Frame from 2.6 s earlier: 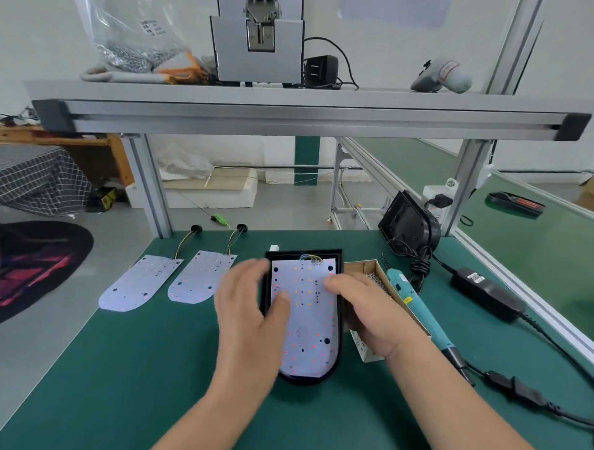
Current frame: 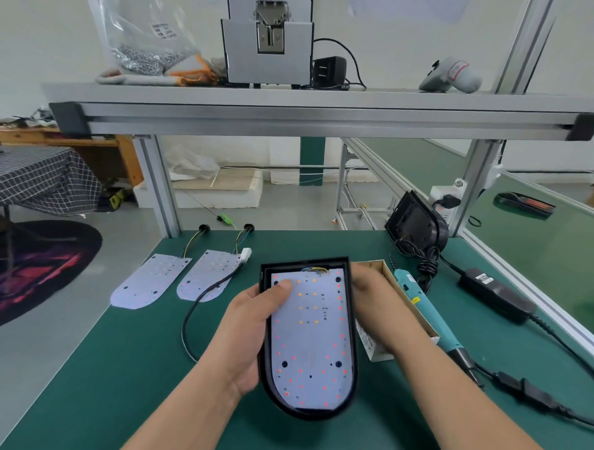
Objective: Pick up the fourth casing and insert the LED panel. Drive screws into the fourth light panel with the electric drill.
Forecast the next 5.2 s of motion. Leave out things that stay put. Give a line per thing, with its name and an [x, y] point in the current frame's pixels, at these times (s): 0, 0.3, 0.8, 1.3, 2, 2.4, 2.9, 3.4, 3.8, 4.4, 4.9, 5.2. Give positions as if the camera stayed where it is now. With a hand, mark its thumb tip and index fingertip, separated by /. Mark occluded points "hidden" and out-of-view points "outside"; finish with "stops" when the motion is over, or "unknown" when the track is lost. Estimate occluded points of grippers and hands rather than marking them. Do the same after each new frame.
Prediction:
black casing with white LED panel: [308, 338] [308, 343] [317, 344] [315, 343] [324, 347] stops
teal electric drill: [434, 320] [434, 320] [434, 320] [434, 320] [461, 291] [461, 274] [457, 273] [456, 270] [459, 269] [436, 260] [435, 279] [446, 278]
small silver screw: hidden hidden hidden hidden hidden hidden hidden hidden [304, 269] [339, 322] [352, 331] [350, 331]
left hand: [293, 285]/[305, 289] [288, 305]/[297, 295] [298, 319]/[312, 307] [302, 309]/[282, 284] [334, 283]/[341, 283] [380, 322]/[371, 323] [377, 316]/[379, 322] [384, 300]/[388, 307] [312, 267]/[311, 269] [333, 322]/[329, 324] [338, 338]/[331, 338] [350, 338]/[340, 329]
right hand: [333, 285]/[316, 275] [317, 303]/[317, 279] [402, 265]/[399, 269] [437, 333]/[426, 293] [454, 303]/[456, 308] [452, 268]/[435, 276] [447, 268]/[429, 271] [447, 267]/[428, 270] [439, 260]/[428, 263] [448, 220]/[420, 234] [448, 240]/[420, 251] [466, 240]/[432, 250]

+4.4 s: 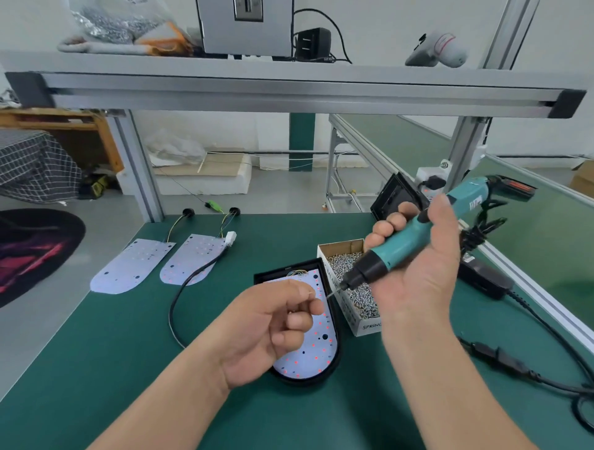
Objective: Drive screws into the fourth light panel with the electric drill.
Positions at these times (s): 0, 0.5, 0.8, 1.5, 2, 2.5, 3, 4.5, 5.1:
teal electric drill: [416, 234] [414, 252] [424, 252] [428, 252] [430, 252] [431, 251] [415, 256] [368, 251] [390, 255]
small silver screw: [321, 299] [333, 308] [332, 308] [337, 311] [338, 309] [337, 309] [336, 308] [305, 342] [314, 324]
left hand: [315, 300]/[311, 301] [320, 314]/[313, 315] [331, 314]/[322, 306] [333, 321]/[337, 314] [336, 323]/[334, 314] [328, 317]/[333, 315] [323, 313]/[327, 308] [276, 304]/[239, 313] [293, 287]/[298, 298]
right hand: [430, 195]/[402, 211] [430, 216]/[402, 228] [447, 216]/[414, 226] [455, 216]/[415, 228] [454, 217]/[416, 229] [452, 216]/[412, 229] [433, 218]/[399, 234] [359, 229]/[341, 231] [394, 222]/[383, 224]

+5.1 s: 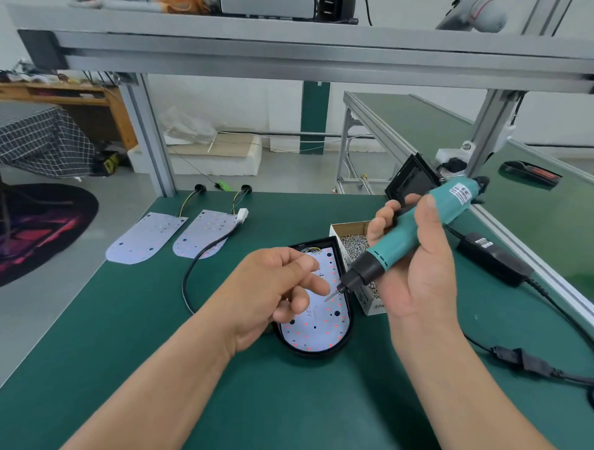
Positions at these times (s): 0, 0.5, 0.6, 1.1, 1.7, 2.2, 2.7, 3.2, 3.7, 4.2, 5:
teal electric drill: [410, 232] [415, 235] [419, 233] [432, 234] [439, 226] [437, 226] [424, 234] [408, 234] [395, 235] [386, 234] [382, 234]
small silver screw: [327, 300] [332, 298] [331, 295] [329, 280] [334, 278] [332, 281] [327, 286] [320, 303] [323, 319] [323, 327] [323, 327]
left hand: [306, 262]/[311, 274] [304, 287]/[322, 284] [304, 279]/[315, 276] [330, 277]/[332, 284] [334, 289]/[339, 288] [327, 286]/[337, 282] [320, 276]/[332, 275] [287, 258]/[243, 276] [306, 283]/[282, 293] [303, 285]/[278, 296] [305, 284]/[283, 294]
right hand: [416, 199]/[403, 202] [413, 205]/[407, 206] [416, 205]/[412, 207] [425, 203]/[428, 205] [442, 194]/[435, 197] [432, 194]/[430, 199] [424, 200]/[421, 207] [395, 204]/[400, 209] [374, 210]/[381, 210] [358, 221]/[362, 213] [347, 226]/[350, 224]

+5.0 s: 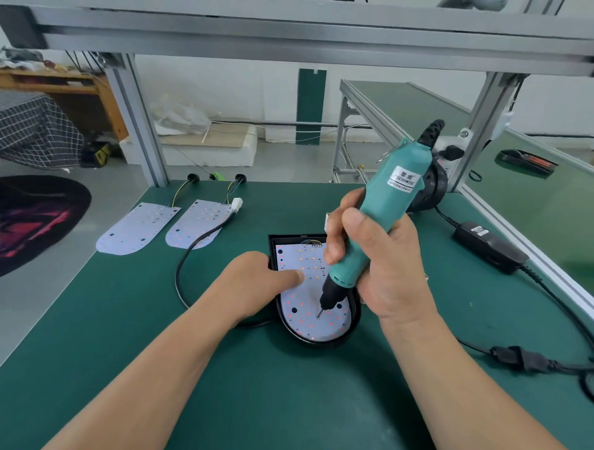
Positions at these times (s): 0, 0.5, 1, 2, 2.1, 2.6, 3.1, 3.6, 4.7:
black casing with white LED panel: [314, 289] [316, 287] [312, 283] [312, 282] [313, 283] [313, 280] [306, 239] [315, 216] [334, 312]
teal electric drill: [379, 221] [379, 227] [362, 236] [362, 238] [363, 239] [383, 229] [429, 221] [444, 221] [398, 227]
small silver screw: [318, 316] [301, 324] [318, 338] [306, 336] [306, 336] [306, 336] [306, 336] [306, 336] hidden
left hand: [300, 273]/[279, 284] [303, 270]/[290, 281] [300, 264]/[288, 273] [298, 262]/[281, 276] [298, 264]/[280, 278] [295, 258]/[269, 280] [282, 234]/[266, 232] [280, 226]/[266, 218] [250, 253]/[266, 239]
right hand: [343, 213]/[345, 210] [358, 204]/[355, 204] [334, 220]/[335, 221] [336, 219]/[337, 219] [337, 219]/[338, 219] [361, 206]/[361, 207] [425, 192]/[422, 194] [444, 191]/[443, 195] [391, 192]/[385, 198]

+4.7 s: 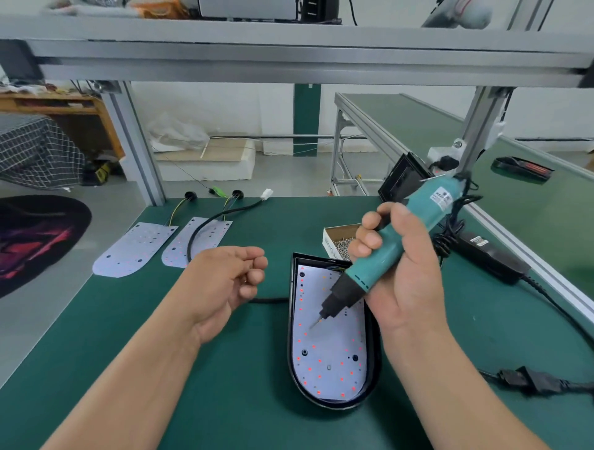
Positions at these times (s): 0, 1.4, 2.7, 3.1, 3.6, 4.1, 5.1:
black casing with white LED panel: [332, 332] [332, 332] [332, 332] [332, 332] [332, 332] [332, 332] [322, 339]
teal electric drill: [394, 244] [425, 240] [425, 241] [426, 239] [424, 238] [420, 242] [429, 235]
left hand: [246, 272]/[263, 257] [315, 286]/[320, 286] [323, 304]/[330, 293] [323, 305]/[330, 295] [328, 308]/[331, 298] [326, 301]/[333, 285] [300, 298]/[296, 295]
right hand: [386, 209]/[380, 214] [448, 201]/[426, 212] [440, 201]/[425, 213] [440, 202]/[425, 213] [433, 200]/[422, 212] [426, 205]/[416, 213] [417, 207]/[420, 215]

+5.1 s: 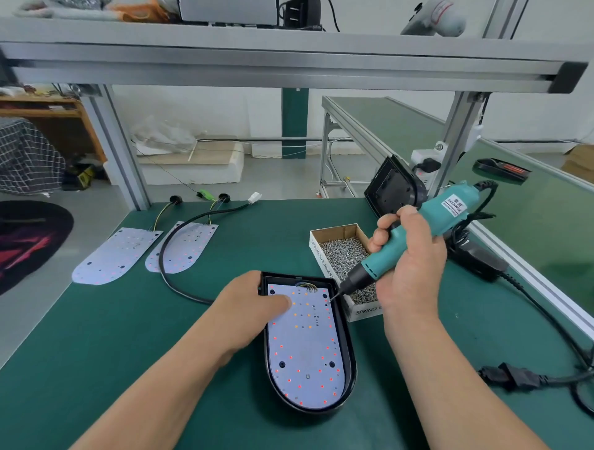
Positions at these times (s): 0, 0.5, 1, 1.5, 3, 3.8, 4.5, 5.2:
teal electric drill: [411, 236] [407, 236] [393, 226] [419, 220] [386, 247] [408, 239] [407, 240] [410, 233]
left hand: [286, 301]/[282, 298] [285, 300]/[277, 298] [284, 301]/[275, 299] [293, 291]/[287, 297] [267, 268]/[282, 266] [293, 286]/[306, 287] [299, 298]/[306, 291] [297, 297]/[304, 289]
right hand: [399, 209]/[402, 216] [391, 211]/[393, 218] [361, 212]/[367, 210] [401, 197]/[398, 195] [385, 212]/[379, 216] [418, 201]/[406, 210] [418, 201]/[405, 210] [411, 199]/[402, 204]

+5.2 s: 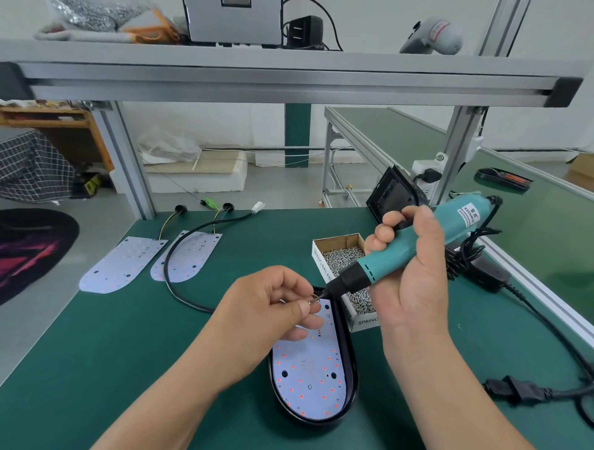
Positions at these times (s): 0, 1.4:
teal electric drill: [410, 244] [386, 247]
left hand: [300, 307]/[307, 299] [278, 319]/[282, 297]
right hand: [411, 211]/[402, 216] [384, 218]/[379, 225]

